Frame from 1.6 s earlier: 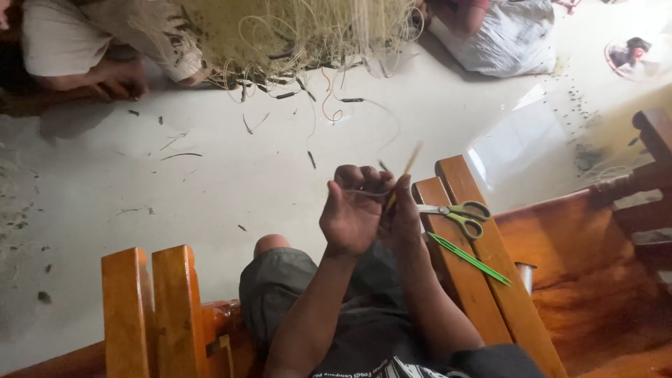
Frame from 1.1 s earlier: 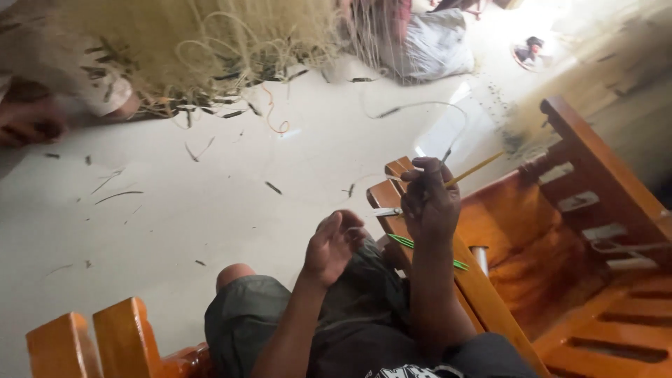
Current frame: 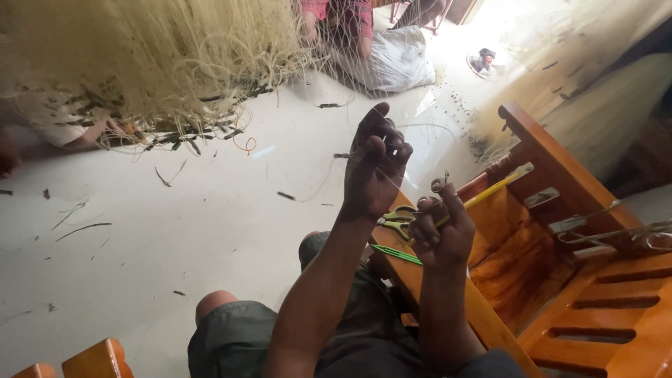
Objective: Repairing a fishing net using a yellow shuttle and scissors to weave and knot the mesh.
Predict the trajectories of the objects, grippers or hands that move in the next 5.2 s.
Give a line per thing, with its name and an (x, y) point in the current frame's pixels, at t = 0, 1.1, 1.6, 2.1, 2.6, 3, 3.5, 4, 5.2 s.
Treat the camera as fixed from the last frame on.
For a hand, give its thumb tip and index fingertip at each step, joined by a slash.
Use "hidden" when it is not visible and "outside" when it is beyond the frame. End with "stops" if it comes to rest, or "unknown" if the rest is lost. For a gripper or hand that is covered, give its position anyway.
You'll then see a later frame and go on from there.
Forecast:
yellow netting shuttle: (481, 196) (368, 211) (330, 208) (314, 183) (264, 237) (274, 226) (286, 215) (284, 271) (270, 312)
fishing net line with sinkers: (386, 176) (303, 223) (279, 225) (273, 227) (272, 209) (254, 209) (243, 226) (266, 219) (260, 230)
left hand: (375, 138)/(384, 110) (288, 238)/(276, 212) (260, 245)/(249, 218) (263, 249)/(259, 219) (285, 255)/(257, 218) (272, 225)/(238, 195) (241, 262)/(220, 216) (236, 246)/(248, 205) (238, 248)/(238, 223)
right hand: (450, 189)/(436, 186) (346, 203)/(341, 206) (312, 220)/(310, 215) (315, 189)/(323, 167) (261, 229)/(247, 228) outside (296, 215)/(283, 210) (285, 254)/(275, 253) (273, 315)/(258, 310)

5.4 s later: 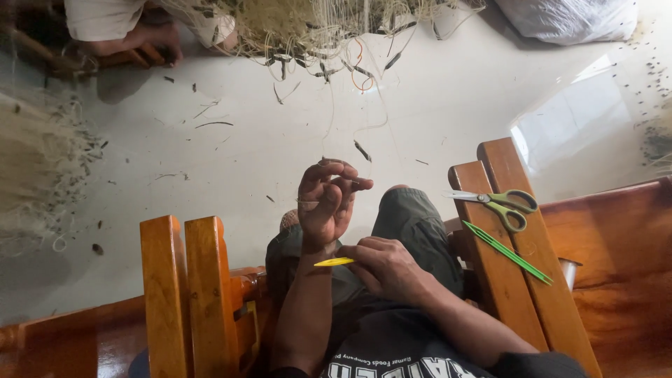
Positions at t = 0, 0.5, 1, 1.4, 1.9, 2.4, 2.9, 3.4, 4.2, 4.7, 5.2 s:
yellow netting shuttle: (346, 260) (355, 262) (359, 278) (373, 273) (393, 151) (349, 167) (479, 159) (418, 249) (465, 44) outside outside
fishing net line with sinkers: (355, 176) (347, 177) (344, 176) (337, 168) (332, 163) (345, 140) (345, 138) (343, 141) (340, 157) (344, 147) (363, 134)
left hand: (333, 189)/(337, 168) (333, 195)/(332, 176) (334, 188)/(330, 176) (324, 172)/(325, 160) (311, 167)/(317, 152) (358, 157)/(354, 143) (344, 148)/(352, 137) (361, 149)/(350, 147) (314, 154)/(306, 147) (320, 140)/(311, 139) (348, 133)/(341, 132)
right hand: (350, 265)/(337, 255) (358, 267)/(344, 258) (368, 276)/(349, 269) (380, 298)/(369, 249) (383, 152)/(383, 140) (348, 165)/(347, 143) (483, 173)/(471, 159) (402, 251)/(388, 249) (483, 61)/(476, 56) outside (432, 102)/(433, 104)

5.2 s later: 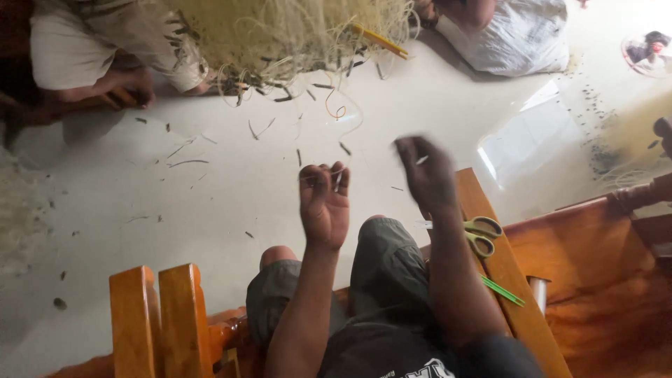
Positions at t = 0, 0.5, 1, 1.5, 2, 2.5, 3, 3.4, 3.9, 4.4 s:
green-handled scissors: (467, 230) (467, 230) (467, 230) (467, 230) (467, 230) (467, 230) (468, 226) (463, 225) (475, 201) (395, 275)
fishing net line with sinkers: (336, 172) (365, 199) (394, 220) (399, 212) (402, 200) (403, 201) (366, 199) (352, 211) (354, 218) (366, 226)
left hand: (322, 172)/(315, 172) (365, 215)/(364, 209) (396, 217)/(401, 192) (396, 207)/(383, 168) (384, 192)/(384, 188) (380, 192)/(383, 193) (343, 197)/(346, 201) (326, 211)/(331, 212) (337, 216)/(340, 222) (346, 228)/(352, 228)
right hand: (397, 141)/(399, 141) (400, 166)/(391, 168) (431, 168)/(415, 166) (427, 162)/(414, 160) (443, 152)/(429, 151) (424, 155)/(416, 153) (471, 242)/(463, 232) (475, 234)/(469, 218) (490, 214)/(489, 200) (402, 308)/(382, 274)

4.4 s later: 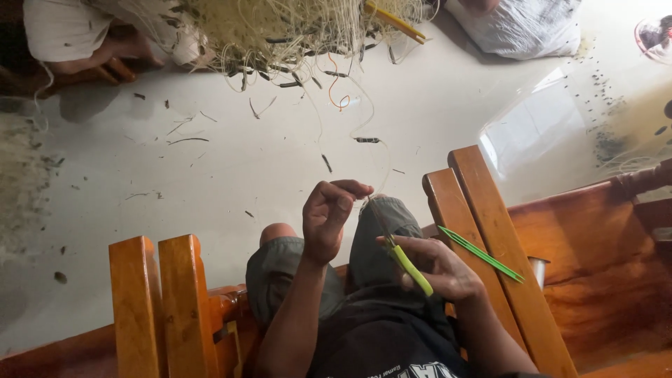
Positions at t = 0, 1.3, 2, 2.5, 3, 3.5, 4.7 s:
green-handled scissors: (394, 247) (410, 239) (453, 160) (462, 157) (461, 157) (453, 161) (400, 242)
fishing net line with sinkers: (366, 200) (372, 197) (382, 192) (382, 193) (381, 190) (378, 213) (376, 206)
left hand: (346, 200)/(352, 201) (355, 197)/(359, 198) (348, 187)/(354, 187) (384, 215)/(377, 186) (369, 202)/(372, 199) (369, 201)/(373, 201) (373, 200)/(379, 208)
right hand: (400, 282)/(381, 249) (398, 263)/(390, 221) (402, 184)/(428, 161) (409, 180)/(434, 155) (410, 179)/(434, 154) (409, 190)/(426, 159) (401, 278)/(383, 256)

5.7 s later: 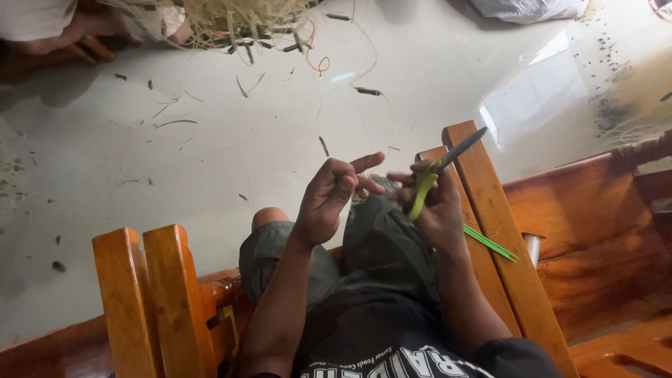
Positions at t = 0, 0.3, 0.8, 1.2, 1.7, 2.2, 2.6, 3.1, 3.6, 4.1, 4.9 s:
green-handled scissors: (438, 168) (427, 151) (481, 143) (475, 141) (449, 136) (401, 222) (381, 228) (380, 224) (379, 223) (425, 153) (450, 145)
fishing net line with sinkers: (364, 189) (367, 191) (377, 189) (381, 189) (377, 190) (361, 189) (358, 189) (360, 192) (362, 192) (371, 190) (381, 186)
left hand: (349, 178)/(356, 185) (353, 184)/(357, 193) (347, 170)/(352, 173) (369, 182)/(368, 173) (360, 184)/(365, 187) (345, 177)/(350, 180) (346, 183)/(351, 187) (350, 185)/(356, 188) (351, 184)/(358, 190) (355, 186)/(360, 198) (364, 183)/(366, 173)
right hand: (401, 195)/(415, 163) (377, 183)/(397, 153) (416, 150)/(446, 131) (414, 148)/(442, 128) (398, 152)/(423, 129) (397, 263)/(376, 229) (386, 266)/(365, 244) (385, 264)/(362, 241) (381, 259)/(364, 236) (389, 182)/(402, 154) (400, 167)/(426, 145)

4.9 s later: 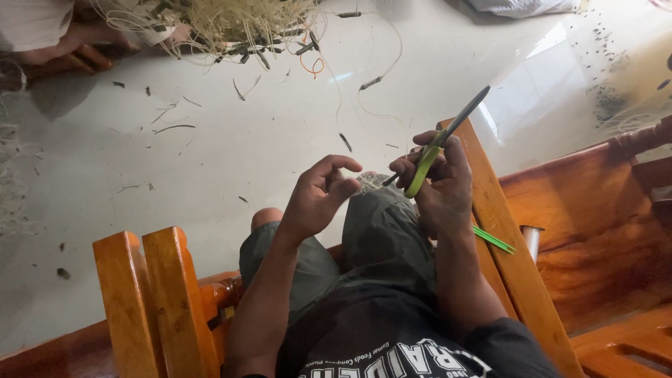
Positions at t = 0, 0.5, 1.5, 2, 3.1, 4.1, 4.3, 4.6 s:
green-handled scissors: (441, 139) (434, 135) (388, 229) (380, 225) (416, 156) (450, 145) (447, 140) (426, 127)
fishing net line with sinkers: (374, 182) (372, 185) (358, 177) (356, 180) (362, 178) (380, 192) (374, 190) (364, 185)
left hand: (357, 180)/(360, 169) (353, 182)/(358, 186) (343, 180)/(349, 184) (345, 184)/(351, 191) (348, 177)/(355, 194) (370, 189)/(368, 180) (356, 190)/(358, 181) (331, 183)/(331, 179)
right hand: (392, 162)/(417, 140) (389, 163)/(410, 138) (391, 266)/(372, 245) (385, 261)/(364, 242) (381, 182)/(394, 154) (392, 170)/(421, 148) (391, 165)/(421, 140) (372, 159)/(396, 132)

